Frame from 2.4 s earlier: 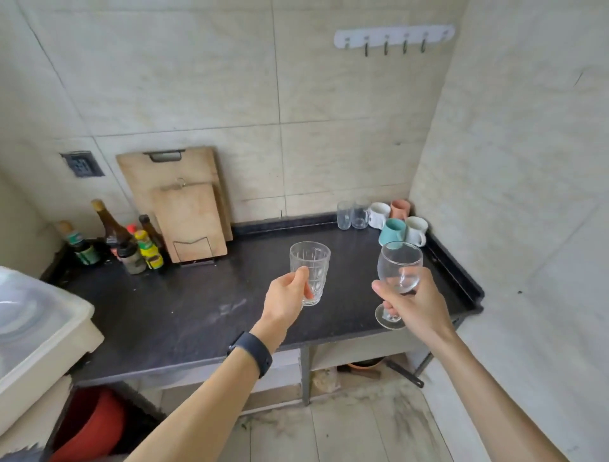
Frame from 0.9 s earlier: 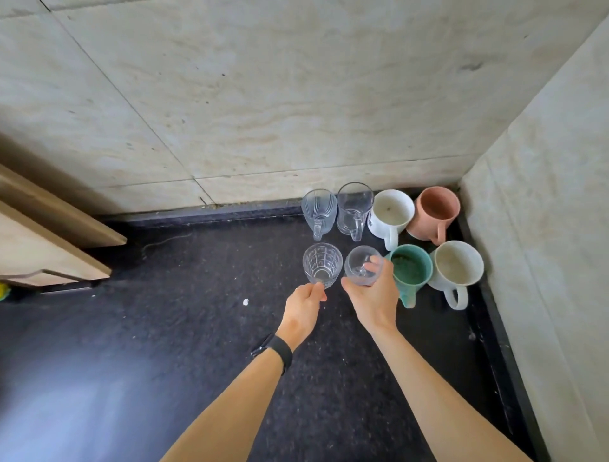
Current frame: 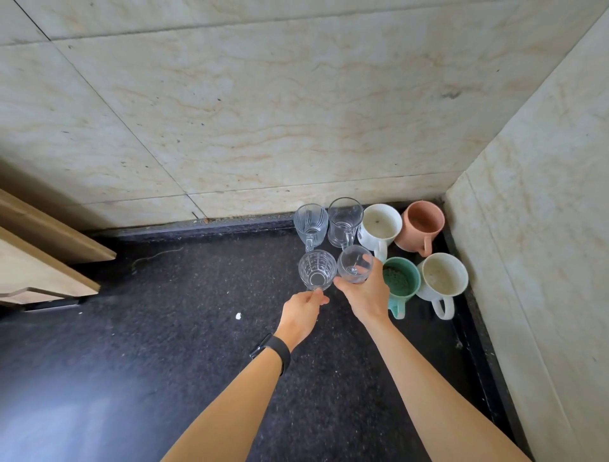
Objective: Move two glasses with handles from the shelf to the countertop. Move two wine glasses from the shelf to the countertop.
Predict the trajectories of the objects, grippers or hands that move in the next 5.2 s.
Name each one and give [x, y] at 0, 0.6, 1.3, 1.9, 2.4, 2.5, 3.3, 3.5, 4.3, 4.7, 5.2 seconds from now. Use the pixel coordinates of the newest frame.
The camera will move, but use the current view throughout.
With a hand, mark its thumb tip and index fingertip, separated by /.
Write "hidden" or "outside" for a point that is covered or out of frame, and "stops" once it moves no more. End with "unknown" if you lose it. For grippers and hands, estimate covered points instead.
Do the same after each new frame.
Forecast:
left hand: [317, 290]/[329, 302] [319, 290]/[325, 307] [243, 302]/[237, 270] unknown
right hand: [334, 277]/[360, 256] [336, 282]/[364, 258] [342, 308]/[335, 299] unknown

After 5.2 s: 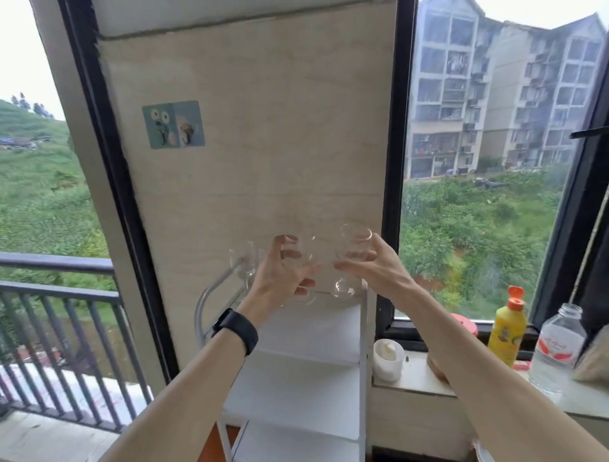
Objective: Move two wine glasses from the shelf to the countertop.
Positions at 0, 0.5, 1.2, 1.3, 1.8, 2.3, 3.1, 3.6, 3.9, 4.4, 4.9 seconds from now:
small wine glass: [300, 259] [402, 265] hidden hidden hidden hidden hidden hidden hidden hidden hidden
small wine glass: [352, 252] [530, 310] hidden hidden hidden hidden hidden hidden hidden hidden hidden
left hand: [322, 263]/[300, 242] [420, 306]/[397, 249] unknown
right hand: [334, 266]/[348, 244] [478, 326]/[519, 288] unknown

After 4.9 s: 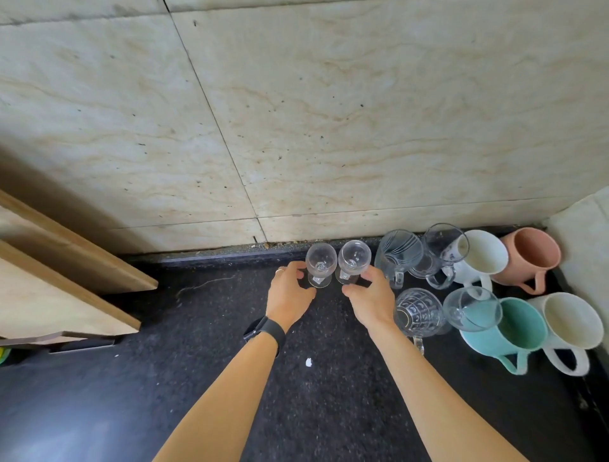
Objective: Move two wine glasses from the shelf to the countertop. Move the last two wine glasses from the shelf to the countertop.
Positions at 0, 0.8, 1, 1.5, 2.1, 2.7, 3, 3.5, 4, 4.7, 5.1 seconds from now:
small wine glass: [321, 262] [328, 256] [326, 255] [332, 253] stops
small wine glass: [353, 260] [361, 255] stops
left hand: [313, 289]/[306, 267] [322, 273]/[316, 269] [322, 273]/[317, 269] [327, 274]/[323, 271] [282, 333]/[287, 315] unknown
right hand: [346, 285]/[358, 266] [348, 278]/[361, 274] [352, 278]/[364, 275] [352, 277]/[365, 271] [336, 370]/[338, 349] unknown

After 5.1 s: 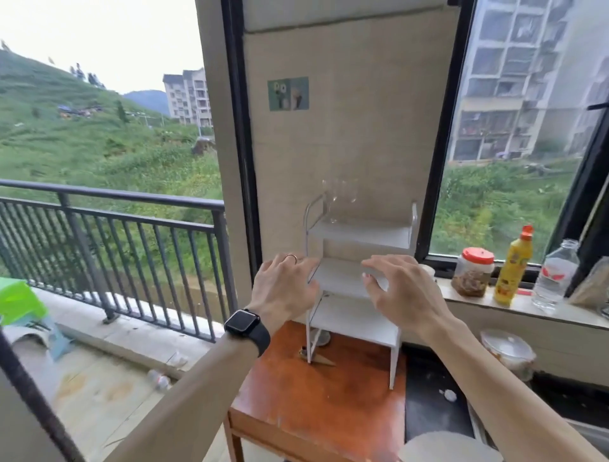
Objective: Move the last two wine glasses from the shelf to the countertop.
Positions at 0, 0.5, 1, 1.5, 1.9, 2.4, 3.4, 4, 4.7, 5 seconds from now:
small wine glass: [330, 194] [330, 194] [330, 193] [336, 195] [354, 183] [503, 247] hidden hidden hidden hidden
small wine glass: [348, 195] [348, 195] [350, 194] [365, 195] [395, 187] [564, 277] hidden hidden hidden hidden
left hand: [315, 277]/[318, 258] [345, 210]/[334, 198] [332, 211]/[335, 199] [343, 205]/[340, 200] [359, 198]/[360, 188] [509, 274]/[514, 254] unknown
right hand: [366, 276]/[363, 262] [353, 215]/[360, 207] [343, 205]/[347, 197] [351, 203]/[359, 196] [379, 197]/[391, 184] [529, 279]/[566, 267] unknown

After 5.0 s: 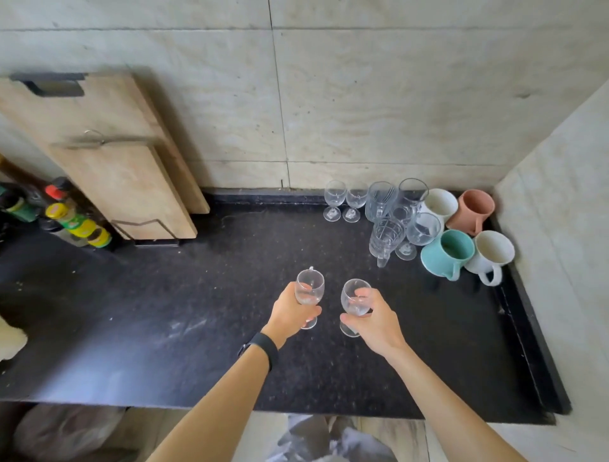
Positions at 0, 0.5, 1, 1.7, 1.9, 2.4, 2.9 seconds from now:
small wine glass: [309, 291] [321, 242] [327, 230] [331, 230] [335, 220] stops
small wine glass: [356, 301] [357, 246] [354, 229] [356, 230] [359, 222] stops
left hand: [319, 311]/[312, 297] [330, 254]/[324, 236] [333, 242]/[329, 226] [324, 261]/[328, 244] [326, 252]/[332, 233] [325, 249]/[332, 230] [321, 254]/[328, 238]
right hand: [340, 315]/[354, 292] [342, 254]/[358, 240] [343, 237]/[357, 226] [347, 272]/[348, 243] [344, 263]/[350, 236] [344, 258]/[351, 232] [346, 264]/[348, 241]

